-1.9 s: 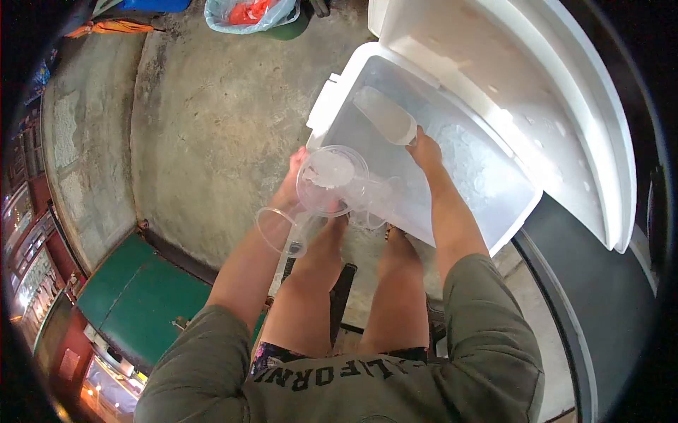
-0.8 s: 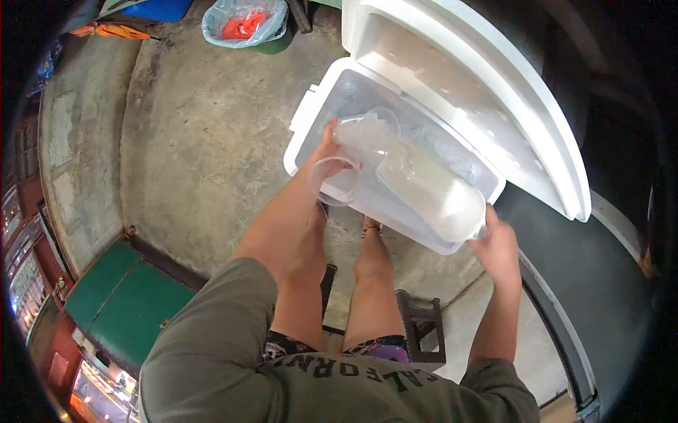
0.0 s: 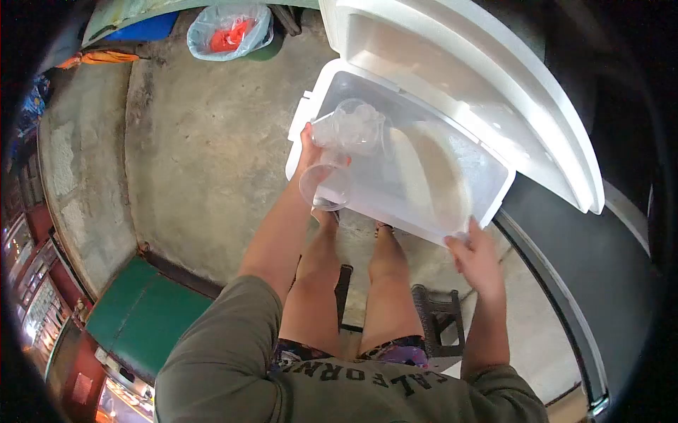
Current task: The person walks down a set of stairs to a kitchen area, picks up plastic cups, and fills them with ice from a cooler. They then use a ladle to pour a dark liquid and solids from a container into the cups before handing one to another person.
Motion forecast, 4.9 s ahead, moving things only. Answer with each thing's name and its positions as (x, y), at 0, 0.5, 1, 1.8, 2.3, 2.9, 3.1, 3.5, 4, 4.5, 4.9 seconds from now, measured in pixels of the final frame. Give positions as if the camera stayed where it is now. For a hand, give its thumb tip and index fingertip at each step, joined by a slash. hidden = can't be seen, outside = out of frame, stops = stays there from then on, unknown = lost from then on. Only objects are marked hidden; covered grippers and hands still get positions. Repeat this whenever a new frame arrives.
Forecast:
white plastic ice scoop: (432, 180) (416, 181) (389, 188) (405, 191) (362, 165) (386, 177) (416, 192) (433, 251) stops
clear plastic cup: (366, 135) (366, 146) (355, 150) (316, 171) (295, 172) (330, 155) (362, 144) (398, 134) (413, 136) (410, 137) (404, 136)
clear plastic cup: (353, 124) (359, 131) (348, 136) (258, 174) (230, 182) (270, 151) (313, 134) (372, 121) (386, 122) (382, 124) (374, 123)
clear plastic cup: (326, 185) (332, 190) (329, 191) (248, 231) (228, 239) (260, 218) (294, 201) (359, 185) (373, 186) (372, 183) (365, 185)
left hand: (305, 121)/(340, 122) (315, 124)/(353, 128) (316, 122)/(351, 127) (246, 167)/(267, 161) (232, 177)/(244, 171) (265, 150)/(287, 149) (284, 135)/(320, 130) (330, 126)/(370, 122) (345, 126)/(385, 129) (341, 127)/(380, 127) (335, 129)/(374, 128)
right hand: (449, 242)/(456, 225) (428, 249)/(414, 242) (409, 248)/(401, 247) (427, 207)/(431, 197) (377, 173)/(380, 169) (407, 201)/(412, 187) (439, 227)/(447, 210) (457, 298)/(467, 277) (457, 298)/(467, 280) (449, 299)/(459, 280) (450, 291)/(462, 270)

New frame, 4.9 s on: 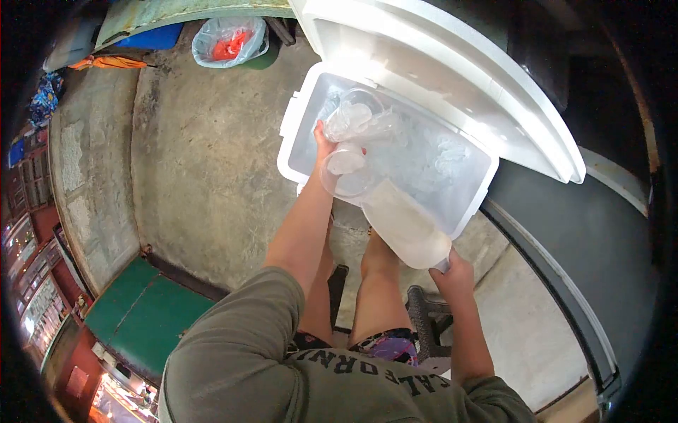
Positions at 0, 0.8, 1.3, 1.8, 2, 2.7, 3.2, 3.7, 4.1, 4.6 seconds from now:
white plastic ice scoop: (408, 225) (431, 206) (437, 212) (377, 241) (407, 244) (426, 186) stops
clear plastic cup: (379, 125) (373, 128) (373, 132) (370, 132) (371, 131) (341, 252) hidden hidden hidden hidden
clear plastic cup: (352, 114) (339, 117) (340, 118) (342, 122) (341, 121) (293, 169) (154, 155) (40, 149) hidden hidden
clear plastic cup: (346, 170) (332, 172) (333, 175) (339, 175) (338, 174) (264, 265) (174, 268) (118, 311) (39, 306) (122, 263)
left hand: (317, 121)/(353, 120) (303, 126)/(338, 123) (306, 128)/(341, 126) (308, 128)/(347, 132) (308, 128)/(345, 127) (240, 179)/(301, 163) (119, 192)/(172, 160) (38, 193)/(69, 186) unknown
right hand: (431, 267)/(441, 247) (433, 244)/(440, 233) (437, 251)/(445, 240) (397, 299)/(402, 284) (424, 300)/(430, 289) (358, 248)/(411, 148) unknown

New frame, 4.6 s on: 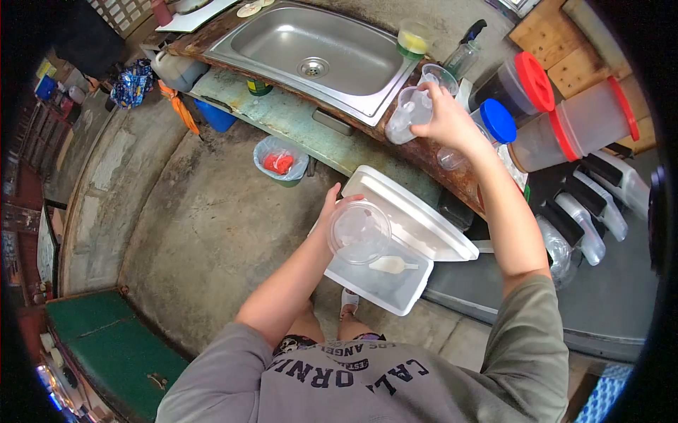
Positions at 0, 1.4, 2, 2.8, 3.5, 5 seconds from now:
white plastic ice scoop: (390, 264) (389, 263) (372, 248) (359, 244) (337, 264) (389, 258)
clear plastic cup: (359, 232) (320, 292) (308, 284) (298, 282) (294, 271) (329, 268)
clear plastic cup: (451, 158) (349, 266) (334, 252) (320, 249) (317, 238) (351, 244)
left hand: (337, 184)/(365, 198) (327, 250)/(337, 265) (305, 248)/(321, 260) (295, 246)/(311, 257) (291, 239)/(308, 250) (332, 234)/(342, 251)
right hand: (417, 128)/(425, 90) (402, 269)/(403, 258) (383, 261)/(387, 257) (370, 253)/(372, 251) (352, 269)/(353, 267) (410, 273)/(411, 261)

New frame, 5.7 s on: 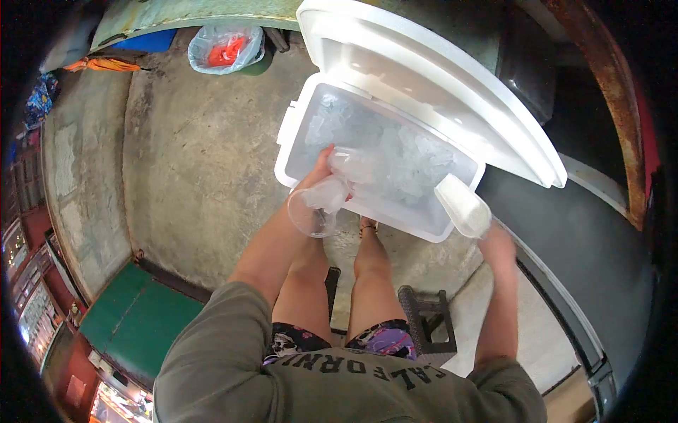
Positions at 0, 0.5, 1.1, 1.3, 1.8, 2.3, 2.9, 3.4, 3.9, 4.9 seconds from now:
white plastic ice scoop: (464, 207) (422, 209) (390, 180) (331, 176) (331, 176) hidden hidden hidden hidden hidden
white cooler lid: (432, 85) (432, 85) (432, 85) (432, 85) (419, 148) (328, 205) stops
clear plastic cup: hidden hidden hidden hidden hidden hidden (176, 346) outside outside outside
clear plastic cup: (317, 207) (273, 225) (235, 251) (216, 265) (165, 312) (190, 383) outside outside outside outside
clear plastic cup: (355, 169) (301, 178) (262, 199) (238, 206) (156, 253) (139, 344) outside outside outside outside
left hand: (332, 141)/(360, 161) (269, 167)/(303, 173) (227, 192)/(254, 190) (202, 210)/(225, 202) (125, 278)/(151, 281) (143, 379)/(152, 371) outside outside outside outside
right hand: (484, 239)/(489, 228) (435, 221)/(439, 219) (404, 197)/(409, 189) (413, 159)/(421, 129) (427, 192)/(453, 158) unknown

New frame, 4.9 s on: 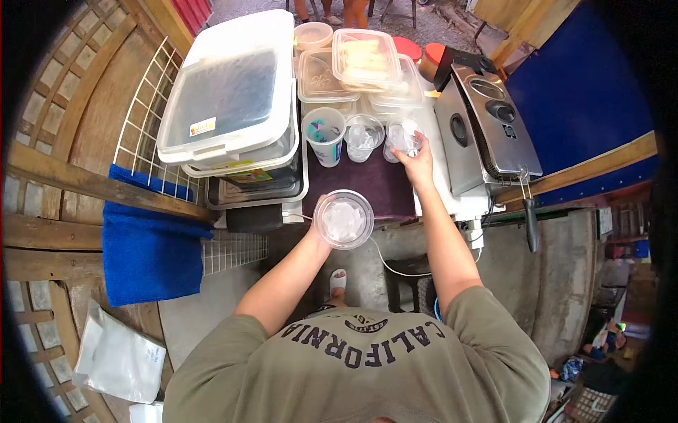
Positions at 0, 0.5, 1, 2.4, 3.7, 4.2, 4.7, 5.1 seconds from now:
clear plastic cup: hidden hidden hidden outside (227, 343) (227, 316) (227, 319) (220, 326)
clear plastic cup: (343, 219) (357, 193) (346, 182) stops
translucent hinged drink container lid: (225, 103) (225, 103) (225, 103) (225, 103) (186, 50) outside outside outside
translucent plastic ladle: hidden hidden hidden hidden hidden (259, 73) (263, 81) (257, 97)
left hand: (330, 197)/(348, 199) (316, 194)/(339, 200) (386, 271)/(388, 275) (492, 410)/(488, 407) (255, 351)/(224, 335) (257, 321)/(223, 307) (260, 321)/(221, 308) (249, 327)/(214, 316)
right hand: (393, 152)/(419, 133) (348, 218)/(364, 183) (394, 265)/(410, 238) outside (208, 42)/(206, 21) outside (261, 60)/(264, 53) (263, 91)/(268, 84)

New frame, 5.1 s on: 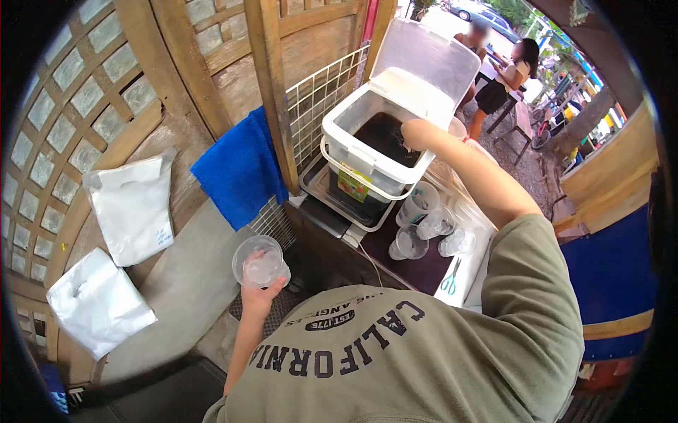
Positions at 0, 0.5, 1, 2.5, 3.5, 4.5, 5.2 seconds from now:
clear plastic cup: (260, 263) (255, 260) (256, 242) (347, 82) hidden (385, 75) (365, 85)
translucent plastic ladle: (408, 148) (380, 148) (387, 138) (442, 111) (453, 70) (449, 95) (460, 99)
left hand: (285, 281)/(263, 254) (277, 278)/(254, 256) (279, 262)/(258, 238) (360, 105)/(332, 83) unknown
right hand: (410, 146)/(415, 144) (385, 149)/(390, 146) (383, 134)/(385, 134) (494, 39)/(487, 47) outside/(498, 2) (439, 179)/(445, 172) (510, 40)/(499, 46)

